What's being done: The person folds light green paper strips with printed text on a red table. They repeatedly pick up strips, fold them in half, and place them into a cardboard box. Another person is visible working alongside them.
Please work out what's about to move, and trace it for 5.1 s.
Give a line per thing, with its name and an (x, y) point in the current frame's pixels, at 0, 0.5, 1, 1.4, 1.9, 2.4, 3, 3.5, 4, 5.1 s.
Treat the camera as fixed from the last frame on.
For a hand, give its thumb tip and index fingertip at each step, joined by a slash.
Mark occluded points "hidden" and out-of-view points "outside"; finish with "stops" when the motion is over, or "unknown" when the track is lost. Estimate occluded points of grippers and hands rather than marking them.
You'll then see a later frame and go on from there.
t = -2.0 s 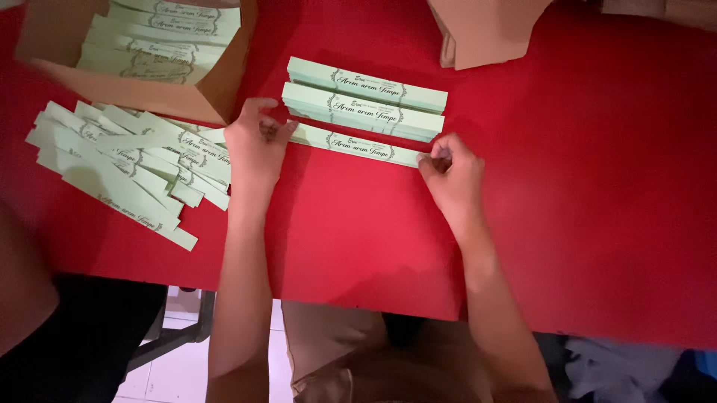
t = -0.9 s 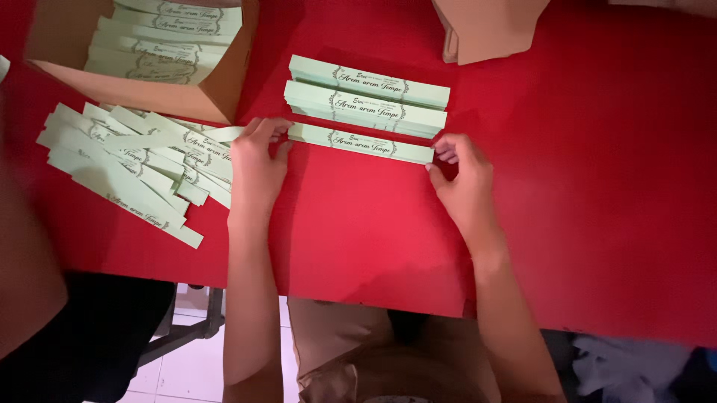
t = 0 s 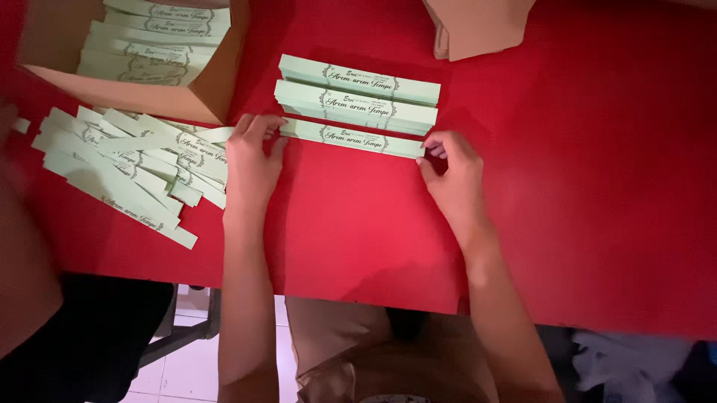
large bundle of green printed strips: hidden hidden hidden hidden hidden hidden hidden (142, 45) (148, 52) outside
left hand: (285, 147)/(284, 130) (284, 142)/(286, 133) (283, 143)/(286, 134) (270, 145)/(283, 131) (264, 162)/(278, 140) (350, 358)/(363, 347) (338, 326)/(342, 315) (325, 321)/(331, 311) stops
right hand: (420, 165)/(429, 153) (420, 163)/(426, 153) (419, 163)/(429, 152) (419, 162)/(432, 153) (430, 155)/(441, 152) (291, 208)/(284, 198) (175, 107)/(178, 123) (157, 49)/(150, 41) (161, 95)/(176, 65) (101, 3)/outside

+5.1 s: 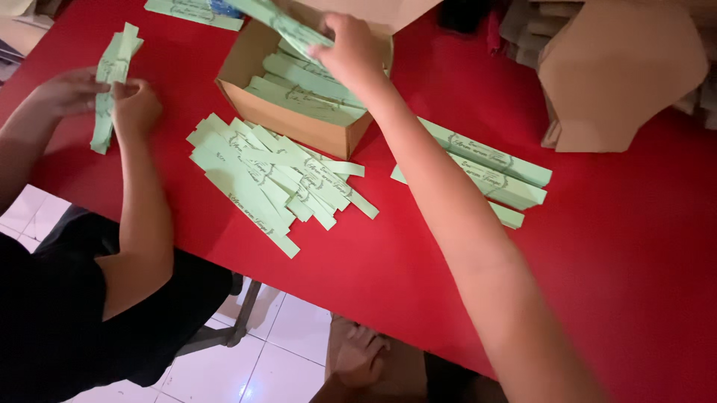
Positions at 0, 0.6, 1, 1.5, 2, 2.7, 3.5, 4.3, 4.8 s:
large bundle of green printed strips: (294, 31) (444, 254) (517, 305) (529, 316) (521, 312) (518, 307) (506, 299) (501, 296) (508, 293)
left hand: (377, 358)/(386, 353) (393, 372)/(400, 371) (489, 365)/(491, 342) (500, 354)/(527, 283) (484, 320)/(485, 302) (490, 347)/(503, 292) (530, 331)/(539, 336) (529, 328)/(520, 341) (502, 303)/(504, 309)
right hand: (308, 53)/(317, 45) (465, 266)/(468, 256) (533, 318)/(534, 311) (530, 331)/(539, 313) (538, 332)/(547, 315) (538, 361)/(521, 345) (494, 350)/(496, 359) (501, 341)/(521, 378) (525, 333)/(521, 338)

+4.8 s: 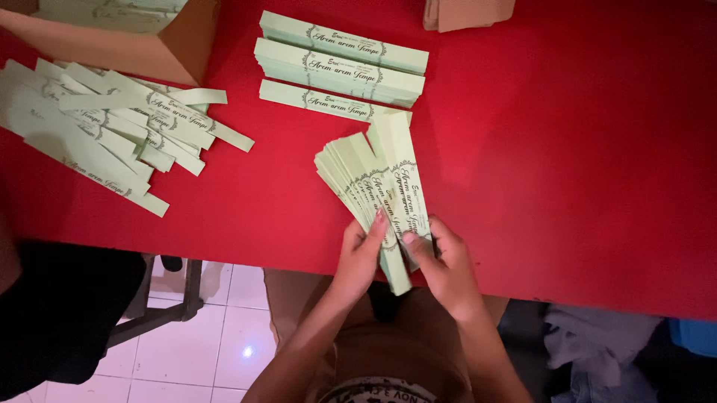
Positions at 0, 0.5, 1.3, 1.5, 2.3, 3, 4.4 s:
large bundle of green printed strips: (388, 199) (386, 207) (379, 210) (382, 207) (394, 225) (363, 233) (392, 220)
left hand: (386, 212)/(394, 217) (391, 228)/(402, 218) (389, 222)/(396, 229) (387, 218)/(399, 230) (306, 230)/(312, 210) (300, 223)/(315, 198) (284, 203)/(287, 182)
right hand: (404, 235)/(403, 241) (420, 245)/(431, 257) (396, 237)/(415, 245) (400, 234)/(415, 248) (418, 253)/(403, 253) (363, 250)/(361, 271) (390, 242)/(391, 246)

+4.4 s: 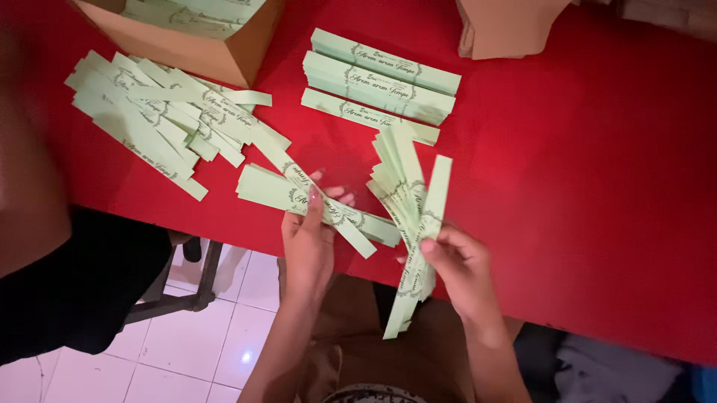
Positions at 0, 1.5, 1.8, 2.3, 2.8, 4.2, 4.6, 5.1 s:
large bundle of green printed strips: (414, 224) (390, 233) (393, 231) (407, 224) (401, 223) (416, 321) (401, 259) (389, 229)
small bundle of green printed strips: (314, 206) (343, 222) (346, 221) (350, 239) (338, 228) (373, 220) (387, 300) (388, 289)
left hand: (316, 197)/(320, 179) (385, 222)/(383, 218) (376, 232)/(376, 232) (365, 221)/(373, 221) (363, 220)/(340, 249) (380, 215)/(397, 232) (409, 227)/(429, 254) (399, 230)/(423, 258)
right hand: (410, 244)/(410, 249) (394, 251)/(403, 273) (401, 251)/(413, 274) (411, 251)/(421, 274) (414, 258)/(405, 248) (506, 346)/(505, 337) (402, 265)/(428, 262) (392, 236)/(411, 237)

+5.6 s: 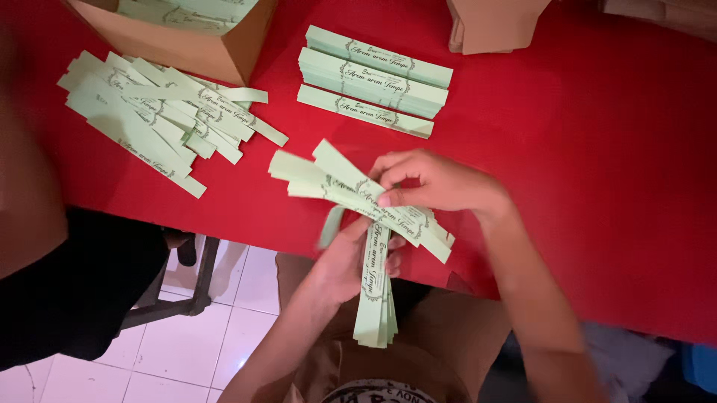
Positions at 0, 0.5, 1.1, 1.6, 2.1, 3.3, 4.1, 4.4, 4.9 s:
large bundle of green printed strips: (364, 199) (422, 130) (425, 144) (412, 142) (407, 199) (399, 208) (412, 207) (418, 207) (421, 219)
small bundle of green printed strips: (376, 269) (329, 199) (325, 196) (317, 185) stops
left hand: (382, 213)/(393, 236) (326, 177)/(320, 170) (326, 187)/(315, 164) (382, 210)/(362, 179) (423, 195)/(447, 201) (409, 200)/(415, 203) (416, 202)/(434, 211) (419, 226)/(415, 240) (414, 232)/(407, 262)
right hand: (377, 213)/(395, 213) (443, 151)/(430, 153) (461, 165)/(452, 172) (432, 179)/(437, 187) (422, 224)/(428, 246) (429, 239)/(432, 229) (440, 232)/(448, 226) (434, 232)/(442, 228) (423, 238)/(437, 223)

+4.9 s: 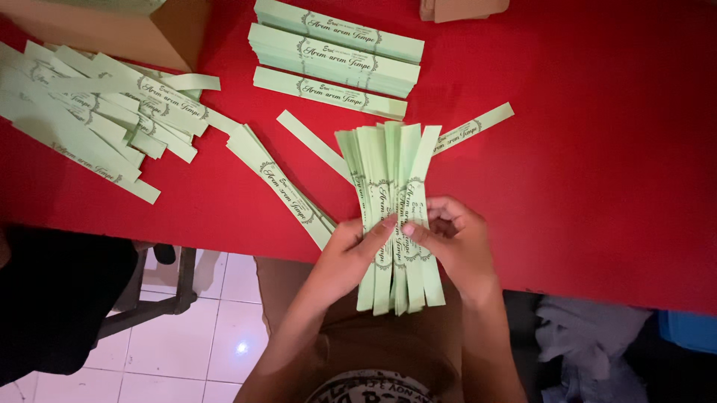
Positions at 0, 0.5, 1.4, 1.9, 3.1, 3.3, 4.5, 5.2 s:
large bundle of green printed strips: (394, 213) (392, 207) (380, 188) (362, 189) (358, 199) (354, 189) (358, 188) (355, 183)
left hand: (387, 227)/(381, 261) (397, 229)/(386, 260) (394, 211)/(380, 237) (382, 217)/(373, 223) (355, 209)/(357, 198) (359, 210)/(355, 206) (352, 201)/(363, 201) (345, 209)/(362, 223)
right hand: (398, 232)/(412, 214) (396, 223)/(393, 222) (399, 203)/(390, 210) (390, 210)/(380, 219) (405, 214)/(398, 186) (380, 221)/(380, 199) (362, 224)/(379, 197) (353, 225)/(389, 184)

